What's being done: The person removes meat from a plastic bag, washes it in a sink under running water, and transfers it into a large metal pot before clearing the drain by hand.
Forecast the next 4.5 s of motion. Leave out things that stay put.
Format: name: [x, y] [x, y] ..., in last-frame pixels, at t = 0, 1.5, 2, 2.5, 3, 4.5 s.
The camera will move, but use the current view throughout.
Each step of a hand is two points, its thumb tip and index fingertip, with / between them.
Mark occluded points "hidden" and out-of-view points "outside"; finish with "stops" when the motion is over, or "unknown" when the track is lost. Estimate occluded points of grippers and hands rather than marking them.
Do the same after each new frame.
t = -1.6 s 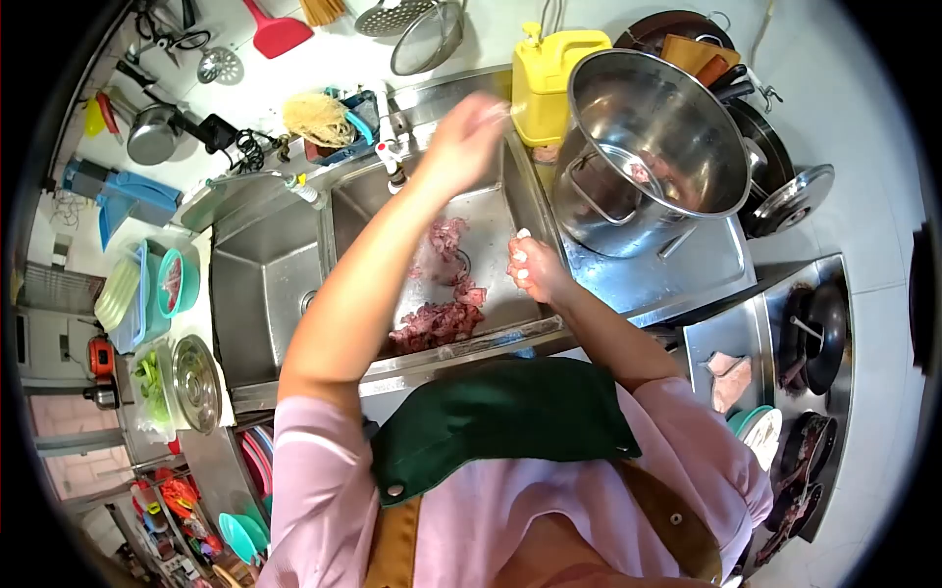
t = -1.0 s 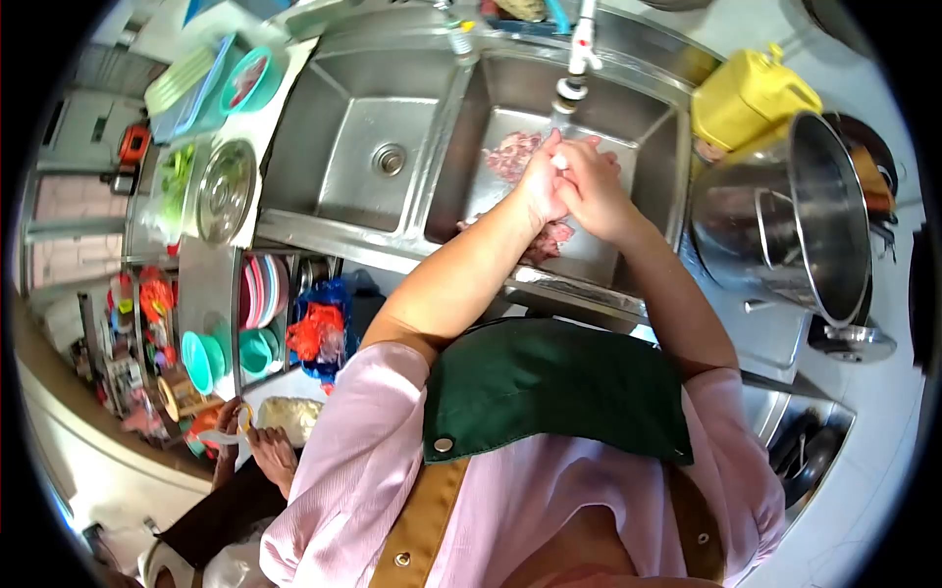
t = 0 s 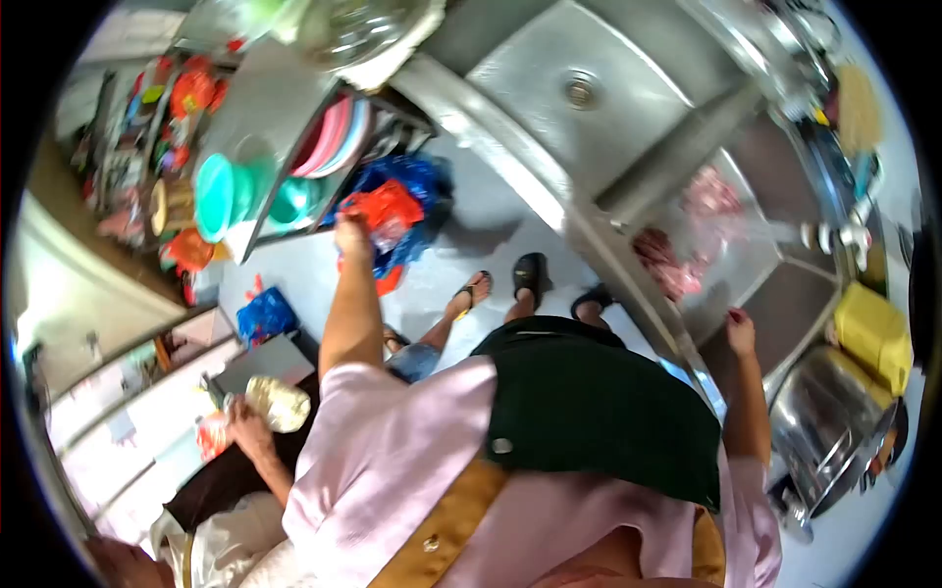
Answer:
handful of raw meat pieces: [667, 265] [726, 223] [740, 227] [751, 239] [752, 238] [759, 232]
left hand: [335, 213]/[355, 213] [734, 193]/[744, 209] [752, 212]/[753, 203] [764, 204]/[769, 198] [754, 191]/[758, 208] [743, 179]/[753, 190]
right hand: [725, 316]/[725, 309] [737, 203]/[716, 203] [758, 218]/[754, 206] [761, 236]/[759, 222] [766, 235]/[762, 231] [780, 232]/[781, 224]

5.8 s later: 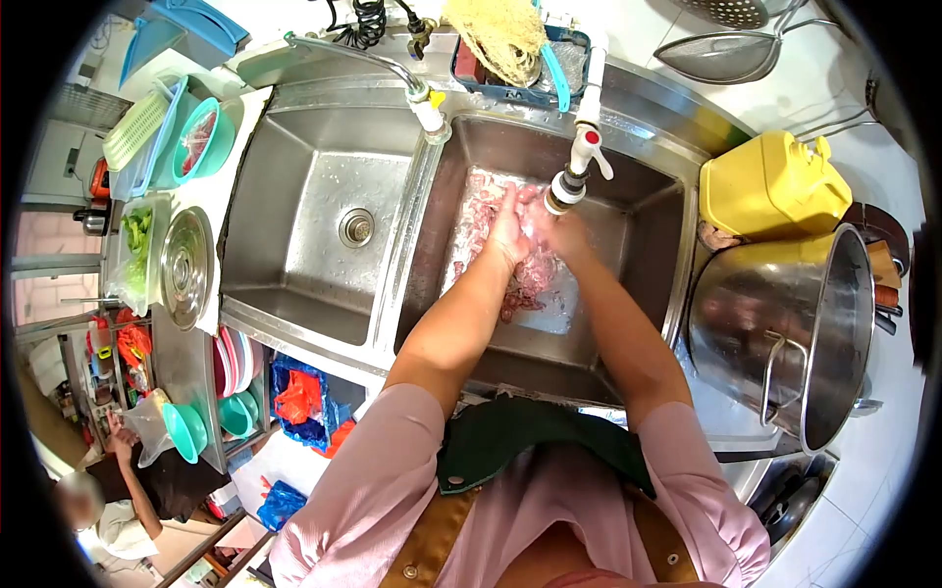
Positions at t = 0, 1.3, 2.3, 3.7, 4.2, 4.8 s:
handful of raw meat pieces: [533, 235] [819, 376] hidden hidden hidden hidden
handful of raw meat pieces: hidden hidden [491, 259] [539, 262] [589, 273] [888, 439]
left hand: [511, 188]/[535, 191] [853, 312]/[823, 301] [477, 238]/[496, 244] [516, 229]/[542, 227] [575, 235]/[614, 253] [879, 417]/[872, 424]
right hand: [536, 207]/[537, 202] [848, 372]/[860, 357] [485, 251]/[488, 243] [567, 234]/[565, 217] [626, 253]/[630, 227] unknown

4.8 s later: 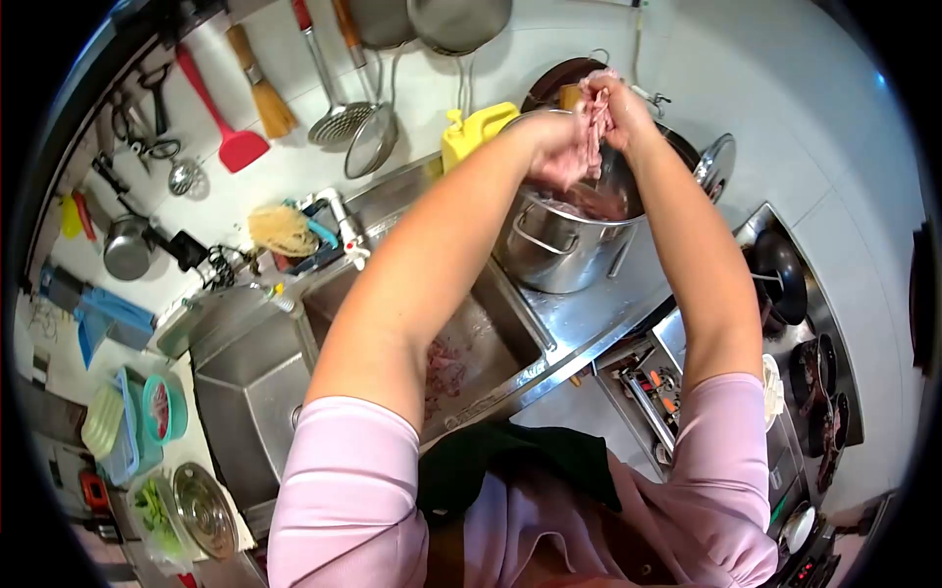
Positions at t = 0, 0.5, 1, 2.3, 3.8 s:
handful of raw meat pieces: [592, 132] [576, 204] hidden hidden hidden
left hand: [592, 140]/[599, 149] [572, 150]/[575, 160] [426, 170]/[442, 167] [257, 419]/[258, 414] [401, 362]/[398, 370]
right hand: [591, 80]/[588, 82] [591, 127]/[593, 132] [451, 196]/[454, 182] [404, 210]/[405, 213] [418, 358]/[420, 348]

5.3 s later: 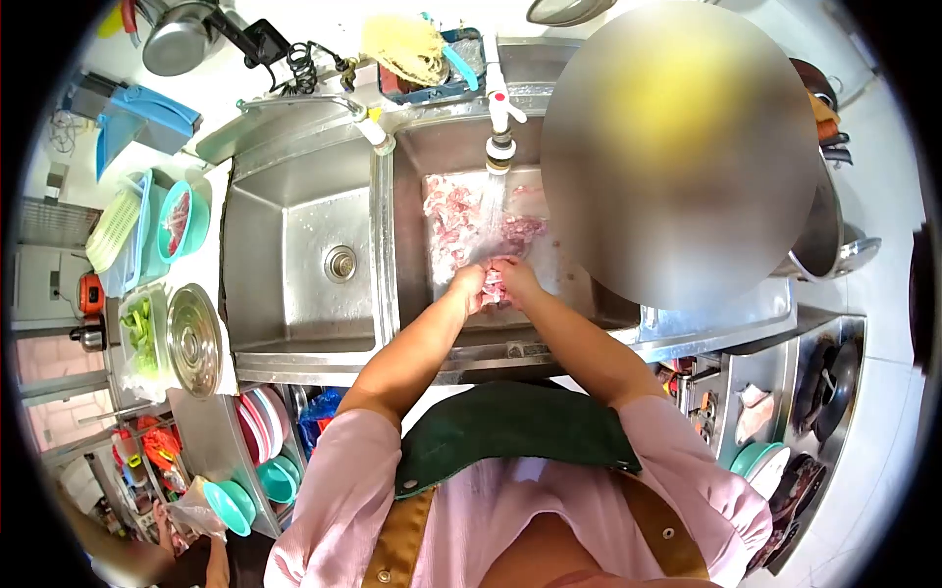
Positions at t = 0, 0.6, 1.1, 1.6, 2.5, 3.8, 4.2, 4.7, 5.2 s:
handful of raw meat pieces: [495, 285] [797, 183] hidden hidden hidden hidden hidden hidden hidden
handful of raw meat pieces: [452, 213] [452, 213] [452, 213] [480, 221] [492, 216] [499, 243] [497, 254] [503, 232] [450, 229]
left hand: [489, 261]/[503, 267] [825, 161]/[811, 143] [453, 231]/[447, 235] [483, 215]/[474, 205] [469, 193]/[491, 193] [468, 240]/[468, 237] [474, 235]/[471, 220] [466, 202]/[455, 191] [440, 202]/[459, 201]
right hand: [493, 260]/[490, 259] [822, 165]/[817, 154] [531, 226]/[535, 194] [496, 238]/[502, 228] [502, 186]/[496, 196] [506, 219]/[493, 214] [483, 235]/[475, 228] [531, 214]/[525, 204] [778, 169]/[779, 166]

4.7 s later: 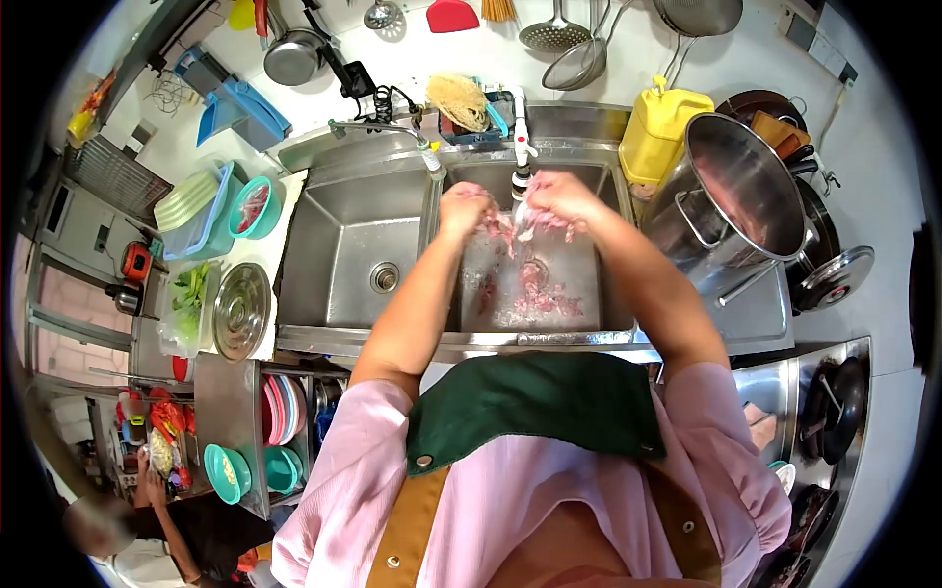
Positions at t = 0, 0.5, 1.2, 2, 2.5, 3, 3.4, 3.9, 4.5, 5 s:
handful of raw meat pieces: [515, 222] [479, 208] [458, 232] [501, 241] [517, 253] [515, 254] [515, 262] [506, 241] [511, 242] [502, 231]
strip of white fat: hidden hidden [523, 214] [527, 211] [536, 200] [531, 194] [545, 202] [562, 213] [534, 210] [534, 209]
left hand: [491, 199]/[485, 192] [474, 183]/[485, 184] [464, 210]/[470, 206] [517, 223]/[514, 222] [531, 227]/[530, 229] [535, 226]/[531, 224] [535, 236]/[531, 236] [519, 214]/[518, 217] [532, 224]/[529, 220] [509, 217]/[509, 204]
right hand: [531, 201]/[528, 197] [724, 172]/[727, 171] [526, 212]/[517, 213] [517, 206]/[516, 201] [532, 167]/[529, 166] [546, 164]/[527, 169] [548, 181]/[542, 194] [565, 183]/[533, 187] [522, 202]/[510, 202] [533, 198]/[527, 202]

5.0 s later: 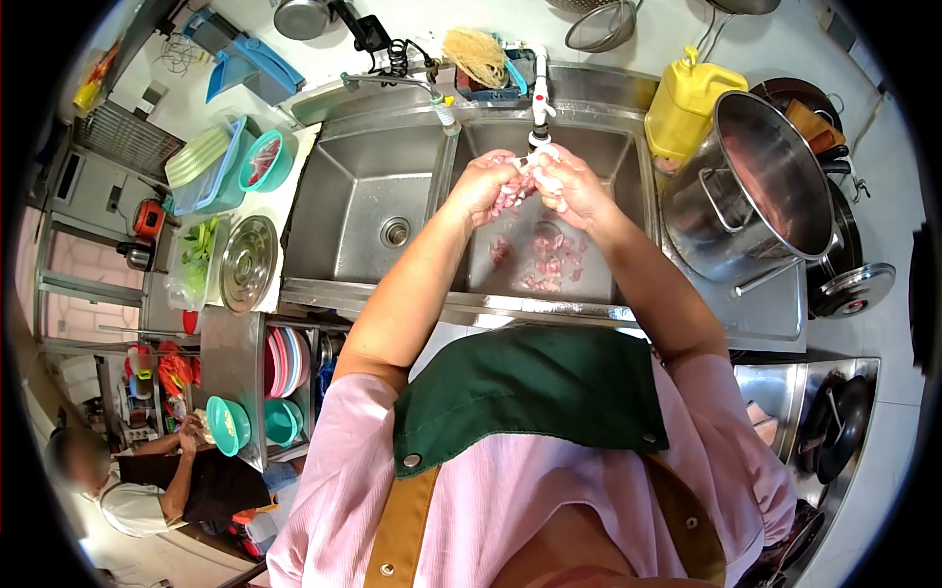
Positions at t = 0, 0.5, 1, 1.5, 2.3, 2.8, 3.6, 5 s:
handful of raw meat pieces: [509, 190] [483, 174] [607, 89] [765, 205] hidden hidden hidden hidden
strip of white fat: [545, 169] [629, 128] [626, 227] [643, 258] [384, 274] hidden hidden hidden
small raw meat scraps: [552, 260] [552, 260] [552, 260] [552, 260] [552, 260] [552, 260] [540, 247] [497, 283]
left hand: [518, 175]/[518, 162] [483, 163]/[481, 155] [608, 64]/[617, 72] [769, 190]/[757, 153] [376, 256]/[382, 250] [307, 386]/[310, 393] [528, 216]/[531, 218] [514, 247]/[521, 263]
right hand: [544, 157]/[537, 160] [627, 115]/[625, 115] [631, 202]/[629, 215] [643, 238]/[642, 245] [478, 197]/[480, 192] [589, 256]/[591, 255] [531, 227]/[530, 226] [501, 271]/[501, 270]

